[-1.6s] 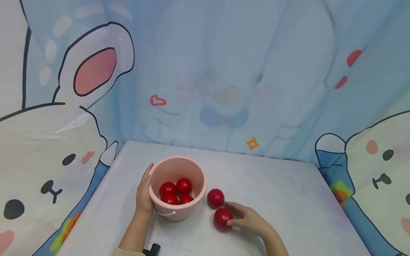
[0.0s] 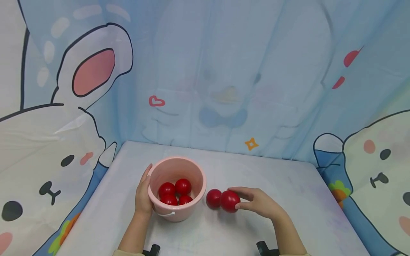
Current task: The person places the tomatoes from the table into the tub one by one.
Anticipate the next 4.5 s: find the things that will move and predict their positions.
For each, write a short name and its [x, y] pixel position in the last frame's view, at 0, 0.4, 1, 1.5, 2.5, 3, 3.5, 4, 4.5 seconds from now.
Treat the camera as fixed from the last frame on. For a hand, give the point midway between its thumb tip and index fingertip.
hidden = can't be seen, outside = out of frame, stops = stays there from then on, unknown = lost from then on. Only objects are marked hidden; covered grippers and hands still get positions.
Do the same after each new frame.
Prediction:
red tomato: [230, 201] [237, 175] [229, 169] [210, 160] [176, 162] [171, 168] [168, 173] [169, 178] [172, 185]
right hand: [241, 195] [249, 172] [242, 165] [223, 157] [188, 157] [182, 163] [178, 171] [178, 175] [177, 174]

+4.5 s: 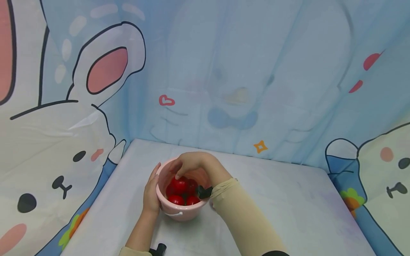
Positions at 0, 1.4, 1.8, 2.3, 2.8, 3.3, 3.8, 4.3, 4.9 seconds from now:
red tomato: [223, 203] [223, 203] [223, 203] [225, 201] [228, 193] [235, 168] [234, 160] [215, 153] [193, 155]
right hand: [185, 174] [231, 183] [230, 191] [231, 194] [234, 187] [241, 163] [238, 155] [220, 148] [201, 150]

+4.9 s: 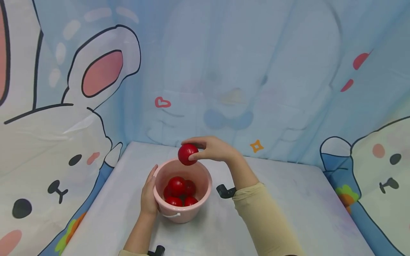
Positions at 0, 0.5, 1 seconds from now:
red tomato: [188, 154] [174, 165] [173, 175]
right hand: [197, 151] [183, 162] [180, 174]

